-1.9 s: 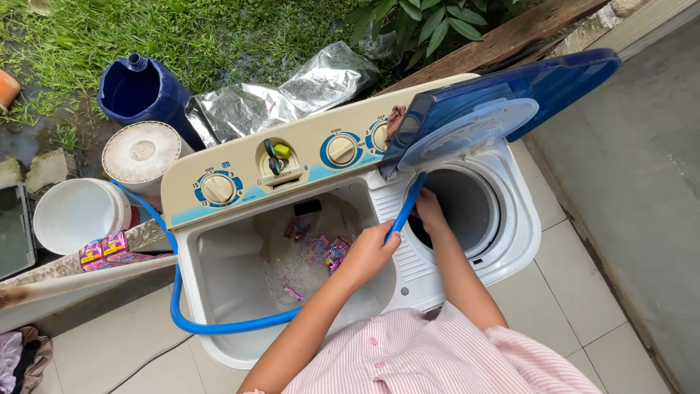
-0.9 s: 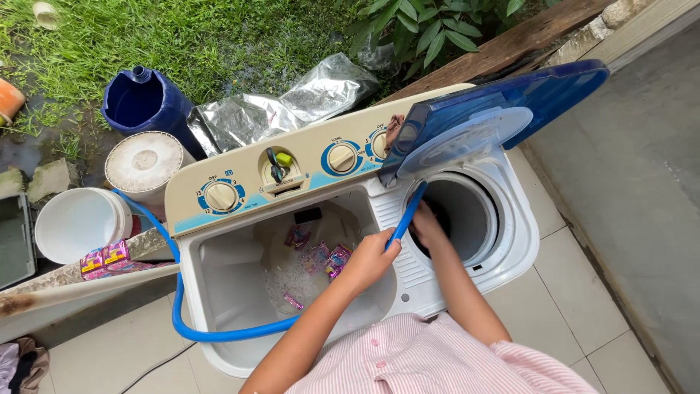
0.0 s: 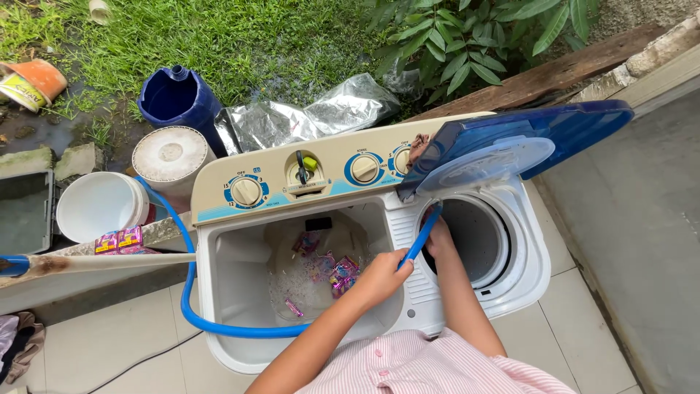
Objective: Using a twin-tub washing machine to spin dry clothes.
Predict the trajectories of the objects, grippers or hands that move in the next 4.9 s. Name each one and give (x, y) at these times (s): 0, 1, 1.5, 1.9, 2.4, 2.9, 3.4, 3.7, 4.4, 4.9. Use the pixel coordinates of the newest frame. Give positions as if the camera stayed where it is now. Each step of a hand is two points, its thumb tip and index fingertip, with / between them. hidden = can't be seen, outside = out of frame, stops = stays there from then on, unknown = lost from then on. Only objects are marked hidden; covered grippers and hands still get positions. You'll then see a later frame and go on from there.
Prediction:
blue water hose: (238, 332) (238, 336) (227, 339) stops
left hand: (411, 261)/(408, 262) (412, 267)/(408, 271) (401, 273)/(397, 276) (400, 277)/(398, 277) (404, 285)/(400, 286) (405, 287)/(400, 289) (406, 293)/(407, 275) (407, 288)/(416, 267) stops
right hand: (429, 211)/(423, 203) (431, 237)/(425, 239) (441, 214)/(438, 212) (441, 197)/(439, 195) (425, 211)/(422, 208) (420, 211)/(418, 215) (416, 215)/(411, 220) (418, 209)/(415, 211) (419, 211)/(416, 209) (444, 220)/(441, 223)

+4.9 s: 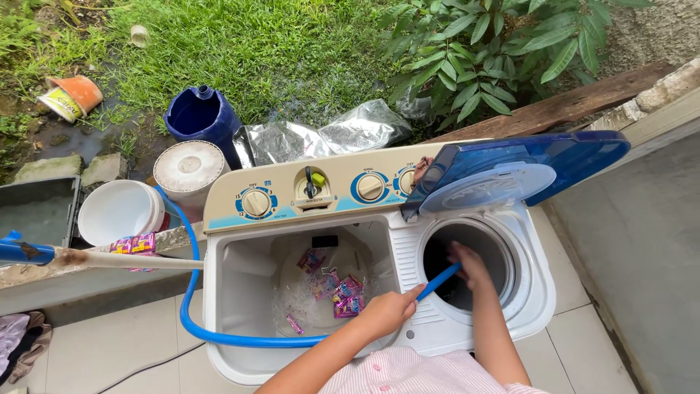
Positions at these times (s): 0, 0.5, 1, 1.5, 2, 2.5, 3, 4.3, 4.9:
blue water hose: (232, 340) (233, 342) (235, 342) (234, 343) (234, 348) (235, 348) (247, 327) (248, 317) (249, 320)
left hand: (414, 304)/(424, 284) (414, 303)/(424, 283) (414, 302)/(423, 282) (414, 303)/(423, 283) (415, 306)/(423, 285) (417, 305)/(423, 285) (348, 329)/(331, 324) (418, 309)/(429, 289) (418, 310)/(427, 290)
right hand: (455, 242)/(452, 245) (437, 224)/(434, 230) (457, 222)/(450, 228) (458, 224)/(455, 221) (461, 250)/(451, 248) (455, 249)/(456, 247) (469, 260)/(475, 254) (430, 244)/(422, 242) (483, 224)/(476, 220)

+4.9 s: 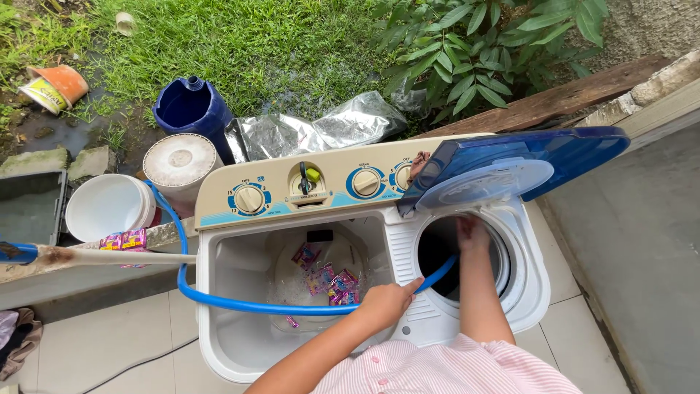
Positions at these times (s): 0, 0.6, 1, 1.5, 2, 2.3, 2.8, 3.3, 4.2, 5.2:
left hand: (413, 296)/(422, 277) (413, 292)/(422, 271) (414, 291)/(422, 271) (413, 294)/(422, 272) (413, 297)/(423, 275) (413, 296)/(421, 272) (407, 285)/(415, 262) (410, 288)/(417, 264) (408, 286)/(414, 262) (410, 284)/(416, 259)
right hand: (478, 212)/(471, 208) (441, 224)/(436, 217) (426, 229)/(420, 229) (468, 217)/(463, 212) (450, 295)/(444, 295) (421, 264)/(412, 261) (440, 234)/(433, 232) (418, 241)/(418, 227) (418, 239)/(411, 234) (418, 258)/(417, 262)

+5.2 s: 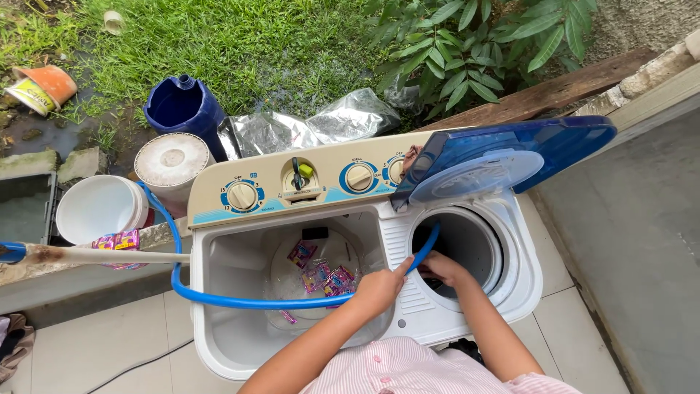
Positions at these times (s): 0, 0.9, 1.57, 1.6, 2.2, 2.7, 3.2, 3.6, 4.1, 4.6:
blue water hose: (241, 303) (238, 306) (238, 306) (238, 306) (240, 303) (241, 306) (243, 306) (245, 304) (250, 319) (264, 316)
left hand: (405, 281)/(411, 257) (401, 279)/(407, 254) (403, 279)/(407, 254) (402, 279)/(407, 254) (404, 277)/(409, 253) (403, 275)/(407, 250) (404, 276)/(409, 252) (413, 300)/(423, 281) (436, 223)/(437, 229) (437, 228)/(438, 241)
right hand: (414, 258)/(412, 262) (410, 251)/(402, 251) (410, 255)/(405, 254) (410, 252)/(405, 251) (415, 254)/(410, 253) (418, 239)/(412, 240) (453, 237)/(445, 237) (435, 229)/(432, 230) (454, 248)/(455, 237) (463, 254)/(462, 243)

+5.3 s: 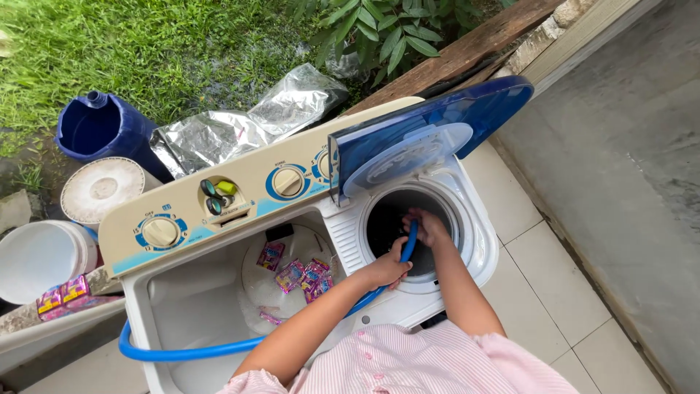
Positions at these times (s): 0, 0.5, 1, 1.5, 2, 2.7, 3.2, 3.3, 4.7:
blue water hose: (202, 353) (192, 367) (182, 380) (184, 381) (183, 376) (195, 373) (183, 381) (176, 384) (167, 335)
left hand: (411, 265)/(407, 239) (392, 265)/(390, 243) (388, 272)/(382, 253) (381, 320)/(371, 308) (363, 235)/(358, 206) (292, 356)/(270, 360) (285, 372)/(262, 373) (281, 382)/(255, 385) (323, 295)/(305, 298)
right hand: (415, 207)/(408, 210) (417, 208)/(417, 207) (392, 217)/(399, 208) (404, 216)/(405, 218) (415, 197)/(409, 209) (403, 220)/(410, 212) (393, 239)/(397, 236) (389, 244)/(394, 241) (295, 239)/(290, 231)

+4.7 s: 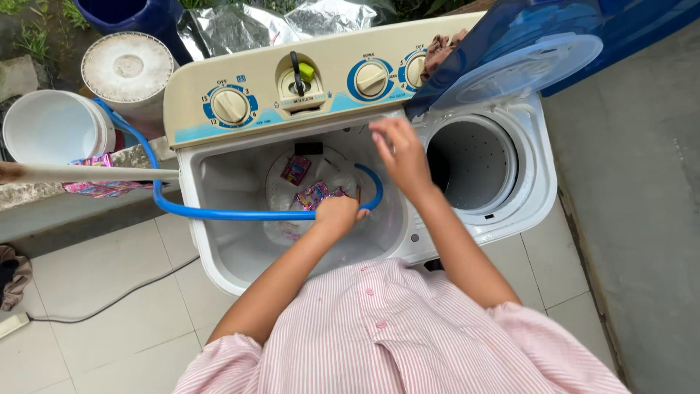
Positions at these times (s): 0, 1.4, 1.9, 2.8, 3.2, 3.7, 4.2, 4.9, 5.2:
blue water hose: (224, 214) (211, 215) (240, 208) stops
brown cloth rag: (440, 53) (440, 53) hidden hidden (434, 131) (435, 124) (513, 162) (486, 119) (490, 165)
round translucent inner spinner lid: (517, 72) (517, 72) (517, 72) (517, 72) (517, 72) (517, 72) (517, 72) (517, 72) (532, 71)
left hand: (367, 213)/(345, 214) (307, 206)/(294, 194) (400, 59)/(412, 37) unknown
right hand: (376, 137)/(373, 128) (453, 173)/(450, 165) (523, 191)/(521, 182) (517, 182)/(511, 174) (479, 145)/(438, 128) (399, 172)/(402, 145) (510, 185)/(506, 162) (479, 143)/(481, 114) (531, 158)/(544, 136)

